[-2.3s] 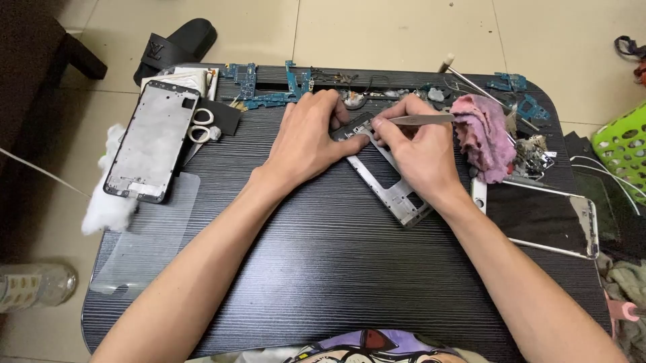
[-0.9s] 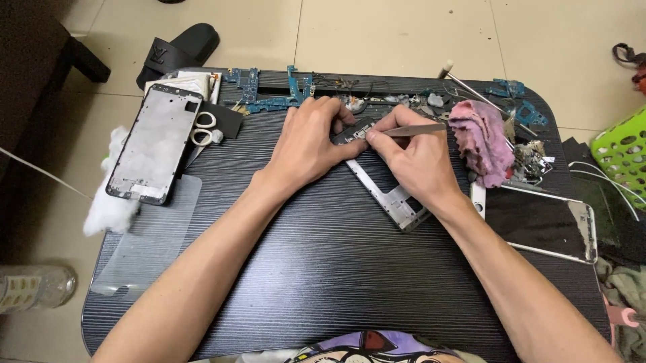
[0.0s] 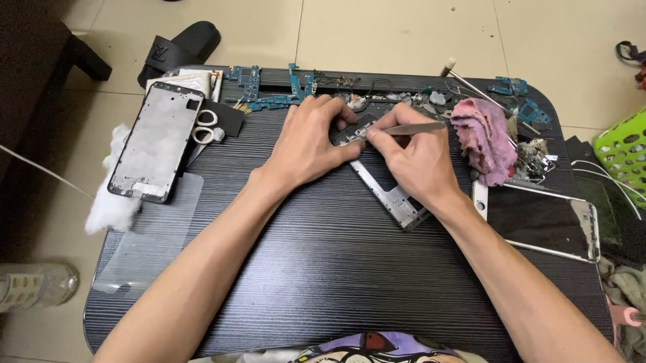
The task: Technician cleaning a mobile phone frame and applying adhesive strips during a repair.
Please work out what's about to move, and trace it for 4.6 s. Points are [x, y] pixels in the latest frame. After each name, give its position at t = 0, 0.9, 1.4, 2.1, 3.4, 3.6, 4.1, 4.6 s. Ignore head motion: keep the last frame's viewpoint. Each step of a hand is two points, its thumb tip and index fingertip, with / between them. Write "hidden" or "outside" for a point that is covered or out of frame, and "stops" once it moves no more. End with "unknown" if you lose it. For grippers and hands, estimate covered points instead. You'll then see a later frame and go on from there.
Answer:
silver phone midframe with cutouts: [385, 177] [385, 175] [378, 156] [336, 167] [335, 168] [334, 171] stops
metal tweezers: [408, 129] [409, 126] [449, 119] [416, 139] hidden hidden hidden hidden
left hand: [366, 149]/[353, 126] [367, 147]/[353, 124] [358, 129]/[344, 99] [328, 102]/[329, 95] [367, 137]/[362, 109] [364, 135]/[363, 106] [356, 135]/[363, 111] [357, 139]/[367, 116]
right hand: [371, 130]/[372, 130] [374, 127]/[376, 128] [411, 112]/[412, 108] [426, 142]/[413, 150] [385, 129]/[376, 122] [384, 129]/[373, 127] [381, 127]/[372, 129] [374, 139]/[365, 141]

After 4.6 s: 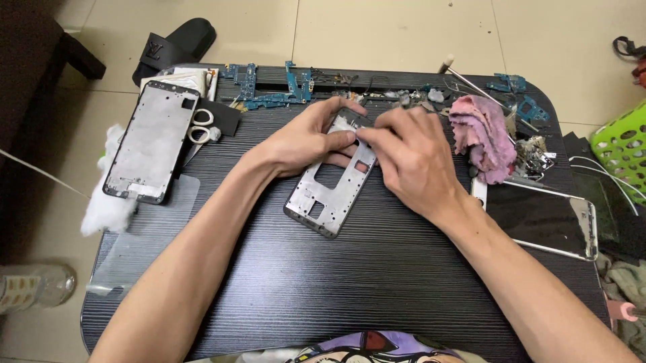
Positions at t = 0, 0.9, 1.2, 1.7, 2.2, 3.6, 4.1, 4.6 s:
right hand: [374, 137]/[364, 140] [375, 134]/[368, 136] [375, 129]/[368, 129] [375, 131]/[373, 133] [378, 122]/[366, 115] [379, 133]/[373, 133] [370, 130]/[365, 131] [370, 130]/[362, 129]

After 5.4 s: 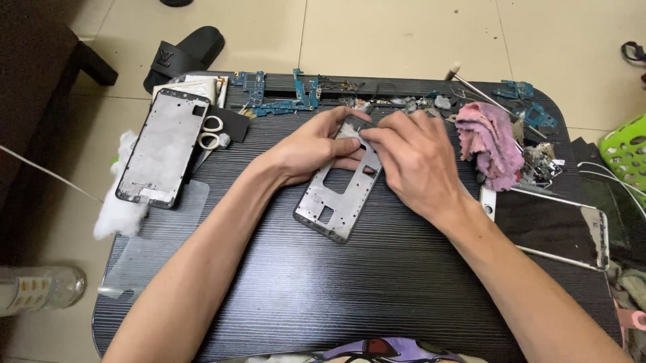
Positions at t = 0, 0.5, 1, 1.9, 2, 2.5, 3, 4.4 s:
right hand: [376, 139]/[370, 139] [372, 137]/[367, 138] [374, 137]/[368, 138] [370, 135]/[365, 136] [386, 135]/[381, 136] [375, 138]/[368, 140] [393, 126]/[385, 120] [388, 136]/[382, 139]

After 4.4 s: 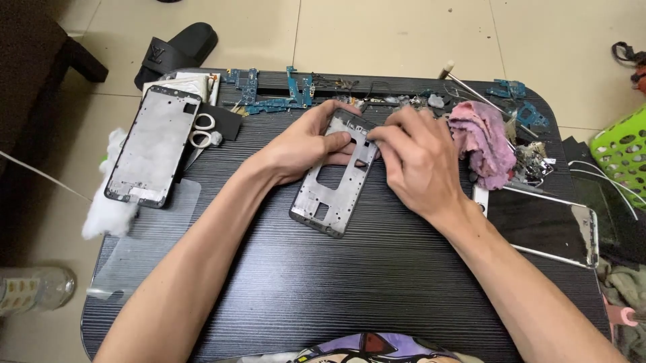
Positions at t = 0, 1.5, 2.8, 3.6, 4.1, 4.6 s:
silver phone midframe with cutouts: [335, 173] [349, 188] stops
black rectangular strip: [224, 122] [224, 122] [296, 111] [346, 116] [337, 121] [331, 126]
left hand: [349, 138]/[359, 114] [272, 130]/[282, 115] [284, 117]/[285, 102] [304, 137]/[305, 117] [238, 125]/[223, 124] [249, 119]/[241, 107]
right hand: [381, 136]/[376, 140] [358, 145]/[357, 142] [321, 114]/[319, 92] [395, 120]/[395, 92] [384, 123]/[386, 99] [379, 127]/[380, 104]

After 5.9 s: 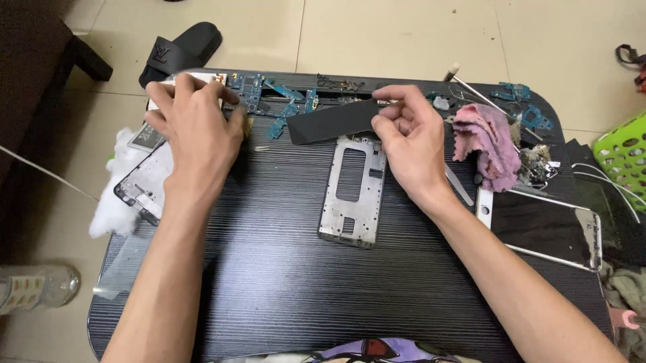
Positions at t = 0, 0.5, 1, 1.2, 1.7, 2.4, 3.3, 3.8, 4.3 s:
black rectangular strip: [334, 122] [270, 74] [263, 96] stops
small tan and dark adhesive piece: [246, 123] [243, 122] [282, 119] [298, 117] [344, 114] [365, 115] [367, 121] stops
left hand: [239, 115]/[231, 110] [240, 126]/[227, 121] [239, 130]/[235, 130] [238, 128]/[236, 127] [342, 115]/[341, 105] [363, 119]/[363, 103] [365, 120]/[367, 110] [360, 125]/[362, 112] [360, 126]/[362, 110]
right hand: [382, 122]/[377, 95] [317, 89]/[313, 69] [312, 115]/[302, 106] [313, 123]/[301, 113] [345, 125]/[342, 100] [372, 121]/[374, 106] [372, 126]/[372, 114] stops

